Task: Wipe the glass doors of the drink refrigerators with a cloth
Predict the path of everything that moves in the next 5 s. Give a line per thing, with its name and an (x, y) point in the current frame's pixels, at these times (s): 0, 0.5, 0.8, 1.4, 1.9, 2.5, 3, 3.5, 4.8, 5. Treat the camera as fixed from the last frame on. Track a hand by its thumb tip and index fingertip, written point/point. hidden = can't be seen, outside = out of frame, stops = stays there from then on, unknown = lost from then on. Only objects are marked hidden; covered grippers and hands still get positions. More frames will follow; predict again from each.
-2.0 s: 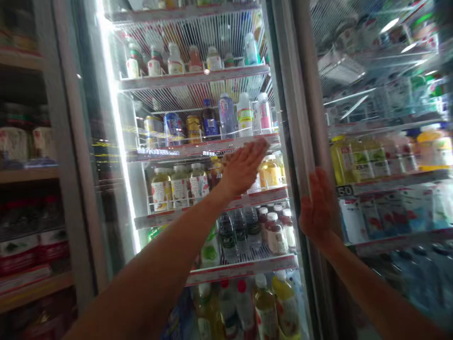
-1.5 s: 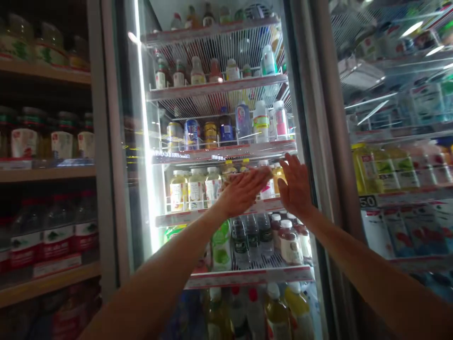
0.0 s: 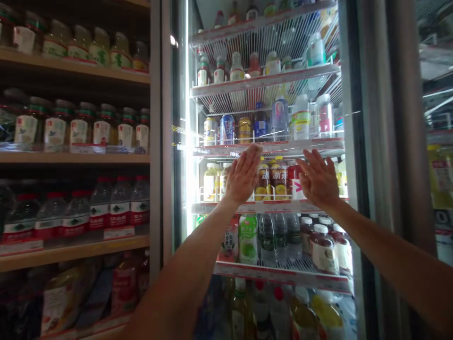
small beige cloth: (249, 159) (257, 169) (193, 172) (196, 187) (200, 200) (268, 212) (281, 239) (238, 237) (181, 215) (231, 216)
left hand: (252, 173)/(256, 154) (262, 184)/(268, 165) (208, 178)/(196, 162) (213, 195)/(203, 179) (216, 210)/(207, 195) (275, 231)/(281, 214) (287, 254)/(295, 238) (250, 259)/(252, 242) (200, 224)/(191, 211) (238, 233)/(239, 217)
right hand: (298, 173)/(293, 159) (298, 173)/(293, 158) (297, 173)/(293, 159) (299, 172)/(294, 159) (299, 172)/(294, 159) (313, 204)/(313, 185) (305, 232)/(306, 213) (275, 246)/(268, 228) stops

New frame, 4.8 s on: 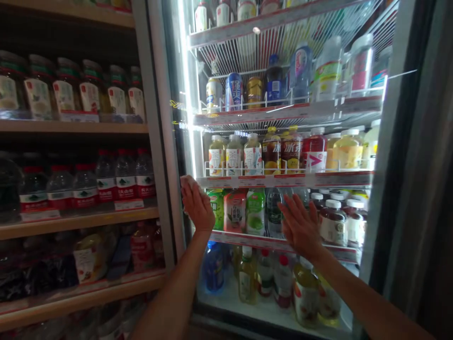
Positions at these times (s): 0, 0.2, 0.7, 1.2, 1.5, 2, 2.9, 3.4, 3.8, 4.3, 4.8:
small beige cloth: (188, 187) (240, 189) (242, 184) (273, 188) (216, 165) (213, 157) (204, 134) (234, 115) (261, 115) (210, 109) (217, 107)
left hand: (209, 197)/(198, 182) (248, 206)/(250, 190) (250, 199)/(253, 183) (277, 208)/(288, 192) (239, 178)/(226, 160) (232, 167)/(221, 149) (219, 149)/(214, 127) (241, 136)/(243, 115) (267, 139)/(274, 119) (228, 123)/(221, 100) (231, 117)/(224, 93)
right hand: (285, 220)/(279, 202) (283, 220)/(279, 203) (287, 220)/(284, 201) (307, 200)/(311, 180) (323, 198)/(329, 177) (317, 199)/(324, 177) unknown

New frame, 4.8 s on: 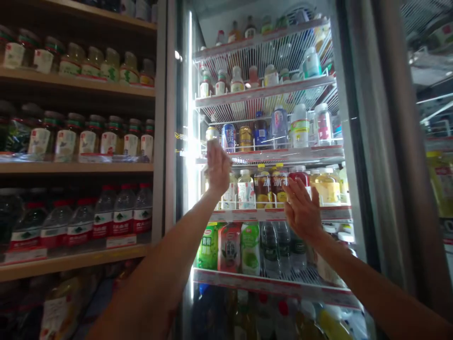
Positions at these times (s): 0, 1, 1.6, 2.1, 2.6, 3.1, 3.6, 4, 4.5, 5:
small beige cloth: (212, 154) (303, 143) (353, 155) (348, 166) (328, 182) (323, 194) (310, 203) (284, 220) (284, 238) (300, 259)
left hand: (224, 161)/(219, 143) (225, 187)/(214, 170) (250, 196)/(242, 172) (252, 204)/(242, 173) (254, 219)/(243, 184) (254, 219)/(244, 191) (253, 231)/(246, 200) (256, 239)/(248, 209) (255, 252)/(250, 225) (259, 273)/(251, 243)
right hand: (284, 203)/(283, 184) (298, 154)/(297, 134) (338, 159)/(347, 140) (331, 176)/(339, 157) (319, 197)/(318, 179) (315, 210)/(313, 193) (307, 223)/(302, 206) (283, 240)/(276, 223) (284, 259)/(278, 243) (300, 285)/(292, 264)

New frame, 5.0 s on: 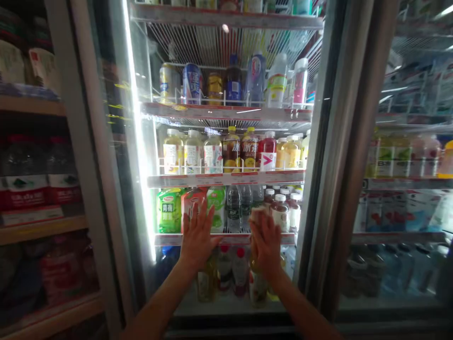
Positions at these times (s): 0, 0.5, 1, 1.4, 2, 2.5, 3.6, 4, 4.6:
small beige cloth: (258, 216) (288, 235) (299, 220) (246, 207) (165, 234) (123, 248) (140, 102) (156, 91) (261, 89)
left hand: (220, 232)/(213, 207) (221, 243)/(214, 220) (210, 249)/(205, 227) (191, 247)/(186, 225) (130, 258)/(129, 234) (103, 250)/(98, 226) (131, 153)/(116, 131) (142, 134)/(127, 115) (186, 140)/(166, 117)
right hand: (254, 237)/(251, 221) (276, 248)/(279, 235) (284, 235)/(291, 220) (241, 229)/(237, 214) (178, 250)/(162, 242) (138, 254)/(116, 250) (158, 134)/(134, 113) (170, 123)/(153, 106) (254, 114)/(253, 91)

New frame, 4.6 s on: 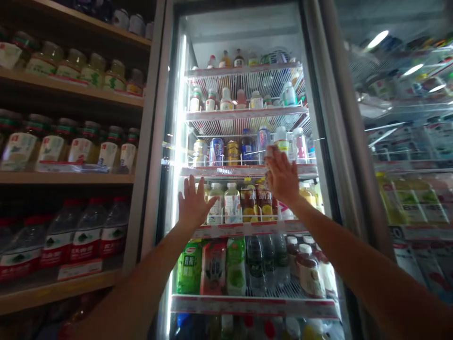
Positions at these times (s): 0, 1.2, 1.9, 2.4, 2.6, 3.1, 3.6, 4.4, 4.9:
small beige cloth: (272, 157) (312, 182) (264, 201) (253, 212) (295, 212) (322, 232) (316, 248) (284, 298) (316, 329)
left hand: (215, 196)/(200, 179) (233, 217)/(222, 188) (233, 228)/(224, 198) (232, 237)/(225, 207) (231, 242)/(225, 211) (234, 254)/(226, 224) (236, 268)/(229, 239) (238, 301)/(238, 271) (238, 316)/(238, 285)
right hand: (268, 174)/(265, 158) (299, 196)/(301, 180) (265, 220)/(260, 203) (255, 234)/(250, 216) (290, 232)/(288, 213) (310, 249)/(311, 230) (309, 267)/(308, 248) (292, 326)/(284, 301) outside/(308, 327)

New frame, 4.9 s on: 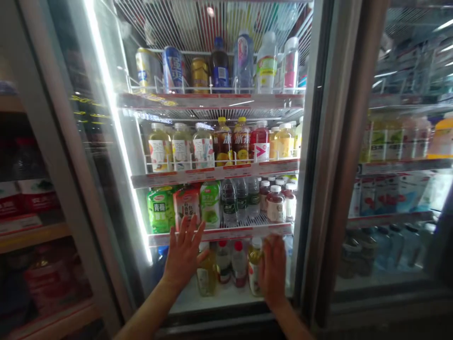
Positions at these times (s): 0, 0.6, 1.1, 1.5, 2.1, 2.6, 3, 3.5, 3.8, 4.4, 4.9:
small beige cloth: (273, 243) (219, 238) (196, 248) (176, 266) (134, 203) (103, 192) (96, 157) (121, 93) (200, 84) (300, 91) (296, 97)
left hand: (207, 244)/(206, 222) (194, 250)/(193, 229) (172, 251)/(163, 227) (152, 257)/(146, 233) (128, 253)/(120, 228) (100, 249)/(94, 222) (97, 218)/(87, 189) (110, 175)/(86, 139) (128, 164)/(107, 133) (172, 147)/(151, 119) (174, 147)/(151, 119)
right hand: (263, 258)/(266, 243) (225, 257)/(216, 242) (212, 256)/(194, 250) (196, 266)/(176, 266) (158, 225)/(130, 216) (122, 218)/(100, 208) (119, 182)/(90, 171) (137, 128)/(114, 108) (207, 114)/(197, 92) (282, 113)/(287, 92) (279, 116)/(282, 93)

